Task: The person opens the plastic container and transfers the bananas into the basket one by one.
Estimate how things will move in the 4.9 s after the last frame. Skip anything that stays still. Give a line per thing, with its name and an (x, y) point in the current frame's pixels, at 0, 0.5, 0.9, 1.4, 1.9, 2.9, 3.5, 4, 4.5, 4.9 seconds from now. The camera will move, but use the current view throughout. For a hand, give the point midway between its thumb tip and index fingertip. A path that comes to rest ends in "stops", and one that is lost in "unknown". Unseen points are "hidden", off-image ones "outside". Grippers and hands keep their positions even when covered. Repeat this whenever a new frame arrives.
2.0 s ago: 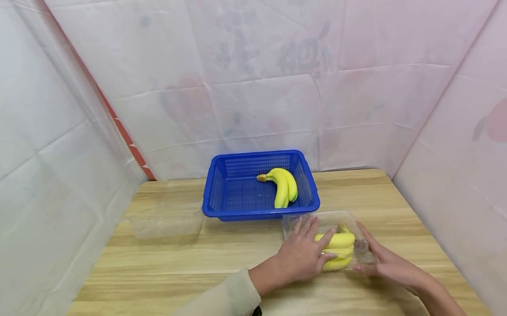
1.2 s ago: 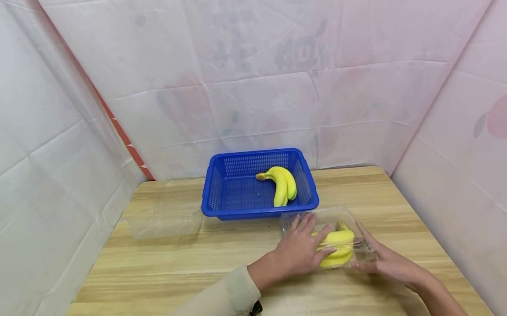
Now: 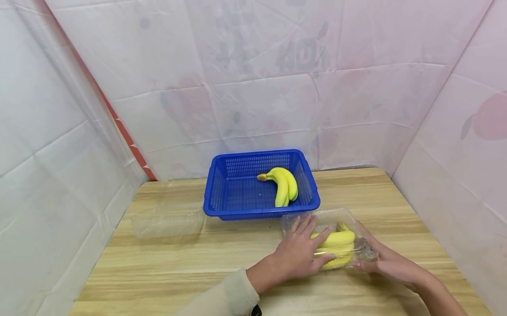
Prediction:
left hand: (340, 244) (340, 244) (342, 245) (346, 246) (343, 253) (327, 221) (317, 194) (312, 194) (311, 195) (312, 199)
right hand: (362, 240) (362, 241) (363, 241) (364, 241) (364, 241) (370, 246) (369, 258) stops

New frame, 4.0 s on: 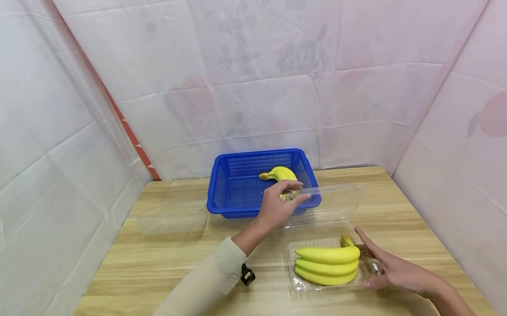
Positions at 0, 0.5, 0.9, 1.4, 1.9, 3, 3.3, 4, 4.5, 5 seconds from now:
left hand: (313, 192) (311, 192) (312, 196) (311, 200) (337, 248) (334, 269) stops

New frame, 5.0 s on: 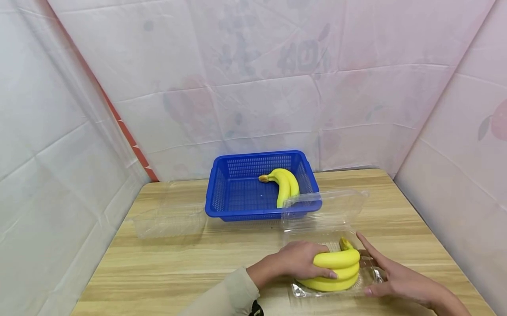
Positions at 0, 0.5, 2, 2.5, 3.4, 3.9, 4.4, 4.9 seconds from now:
bunch of yellow bananas: (329, 269) (329, 268) (334, 258) (328, 256) (302, 256) (287, 253) (269, 246) (260, 252)
left hand: (336, 276) (337, 276) (339, 263) (333, 260) (303, 262) (287, 259) (268, 253) (258, 256)

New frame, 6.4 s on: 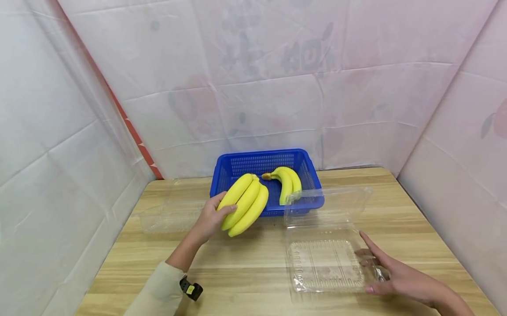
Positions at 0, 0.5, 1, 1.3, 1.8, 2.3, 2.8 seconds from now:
bunch of yellow bananas: (244, 204) (244, 193) (243, 186) (250, 184) (253, 186) (257, 187) (258, 188)
left hand: (240, 206) (241, 193) (244, 181) (250, 178) (262, 188) (267, 194) (261, 187)

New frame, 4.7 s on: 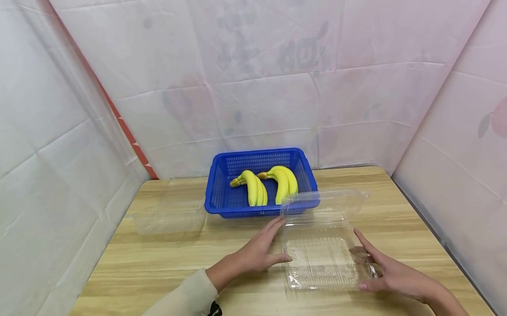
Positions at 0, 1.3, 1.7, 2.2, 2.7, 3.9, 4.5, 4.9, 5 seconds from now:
clear plastic clamshell container: (326, 241) (337, 244) (342, 244) (353, 241) (365, 237) (361, 231) stops
left hand: (295, 239) (305, 237) (311, 237) (323, 236) (335, 234) (337, 224) (336, 227) stops
right hand: (366, 257) (378, 257) (382, 257) (393, 253) (404, 249) (411, 248) stops

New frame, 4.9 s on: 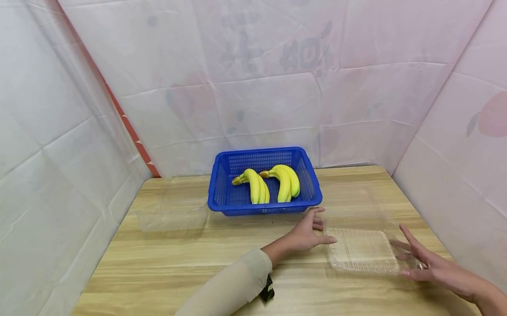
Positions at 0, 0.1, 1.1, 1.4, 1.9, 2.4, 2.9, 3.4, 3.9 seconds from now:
clear plastic clamshell container: (363, 229) (361, 227) (355, 216) (353, 213) (352, 211) (352, 211) (353, 210) (356, 209) (358, 202)
left hand: (336, 225) (335, 224) (329, 215) (328, 215) unknown
right hand: (412, 247) (412, 246) (397, 223) (394, 220) (393, 219) (392, 221) (394, 219) (401, 228) (367, 246)

